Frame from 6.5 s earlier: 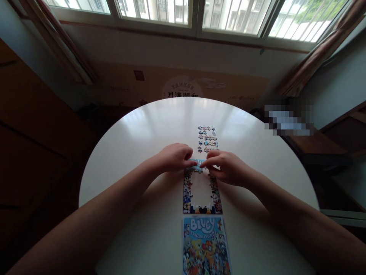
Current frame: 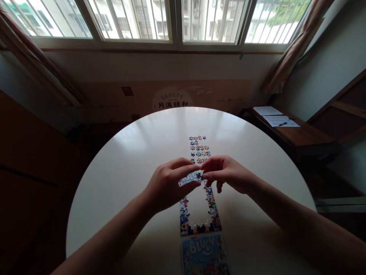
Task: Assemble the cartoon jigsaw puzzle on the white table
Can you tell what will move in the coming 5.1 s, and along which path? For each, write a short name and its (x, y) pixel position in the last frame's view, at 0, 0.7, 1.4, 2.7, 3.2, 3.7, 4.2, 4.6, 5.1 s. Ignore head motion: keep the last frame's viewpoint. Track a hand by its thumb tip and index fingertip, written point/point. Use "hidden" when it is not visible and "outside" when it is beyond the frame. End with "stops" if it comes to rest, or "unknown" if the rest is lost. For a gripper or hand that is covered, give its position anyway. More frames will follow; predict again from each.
blue patterned jigsaw piece: (200, 174) (200, 174) (200, 171) (202, 177) (200, 177) (202, 178) (207, 184) (202, 185) (201, 185)
left hand: (199, 182)/(201, 172) (198, 178)/(195, 180) (198, 177)/(201, 173) (201, 183)/(205, 177) (200, 179)/(198, 175) (199, 180)/(200, 177) (193, 185)/(198, 184) stops
right hand: (203, 178)/(200, 171) (202, 180)/(197, 167) (199, 175)/(203, 169) (204, 181)/(203, 168) (204, 181)/(202, 179) (207, 181)/(204, 181) (212, 187)/(209, 189) (206, 186)/(204, 189) (206, 186)/(203, 190)

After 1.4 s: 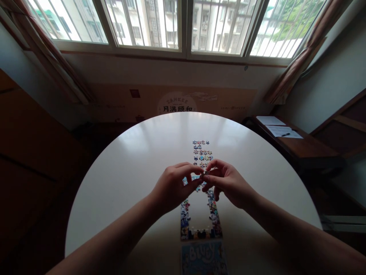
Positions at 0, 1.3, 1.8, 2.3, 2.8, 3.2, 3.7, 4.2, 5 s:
blue patterned jigsaw piece: (204, 174) (206, 180) (204, 180) (205, 181) (209, 188) (204, 189) (204, 188) (205, 188) (208, 189)
left hand: (202, 180)/(205, 176) (204, 186)/(208, 180) (203, 182)/(202, 178) (202, 183)/(203, 181) (195, 188)/(200, 188) (193, 188)/(199, 189) (193, 189)/(199, 190) (193, 190)/(200, 188) (197, 193)/(204, 194)
right hand: (203, 178)/(206, 173) (207, 184)/(207, 171) (208, 184)/(205, 182) (210, 185)/(206, 184) (215, 191)/(212, 193) (208, 190)/(205, 193) (208, 190)/(205, 194) (213, 193)/(203, 195) (219, 193)/(210, 195)

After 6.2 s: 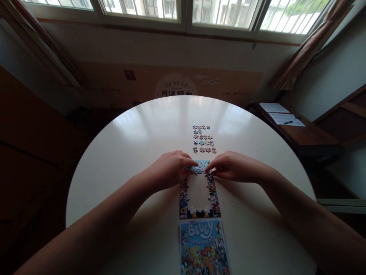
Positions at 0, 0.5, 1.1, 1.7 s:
left hand: (191, 173)/(199, 169) (188, 174)/(204, 174) (186, 167)/(197, 171) (173, 152)/(178, 158)

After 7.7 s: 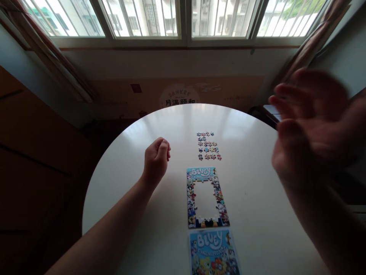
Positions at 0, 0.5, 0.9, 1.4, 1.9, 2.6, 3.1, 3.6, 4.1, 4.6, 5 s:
left hand: (166, 144)/(169, 154) (164, 143)/(169, 141) (163, 142)/(169, 140) (165, 142)/(175, 147) (171, 140)/(179, 149) (172, 140)/(181, 150) (172, 140)/(180, 150) (173, 142)/(181, 151) (176, 144)/(181, 152) (176, 147)/(180, 155) (178, 148)/(182, 156)
right hand: (290, 124)/outside (234, 134)/(225, 131) (226, 143)/(215, 140) (226, 143)/(216, 139) (226, 146)/(216, 142) (226, 145)/(217, 142) (226, 145)/(217, 140) (226, 146)/(217, 140) (226, 146)/(217, 139) (225, 146)/(219, 130) (220, 145)/(214, 140)

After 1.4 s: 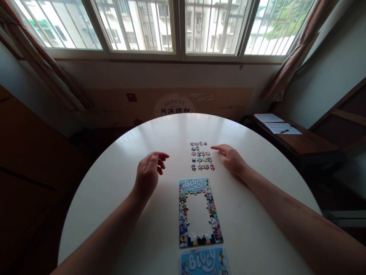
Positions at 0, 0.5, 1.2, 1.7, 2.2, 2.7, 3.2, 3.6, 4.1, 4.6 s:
left hand: (158, 153)/(168, 158) (164, 151)/(173, 160) (165, 151)/(174, 161) (165, 151)/(173, 161) (166, 153)/(174, 162) (169, 155)/(174, 163) (169, 158)/(173, 166) stops
right hand: (220, 153)/(210, 148) (220, 155)/(210, 151) (220, 155)/(211, 151) (220, 155)/(211, 150) (219, 155)/(211, 149) (220, 155)/(211, 149) (219, 156)/(213, 140) (214, 154)/(207, 150) (207, 157)/(205, 157) (207, 158)/(205, 158)

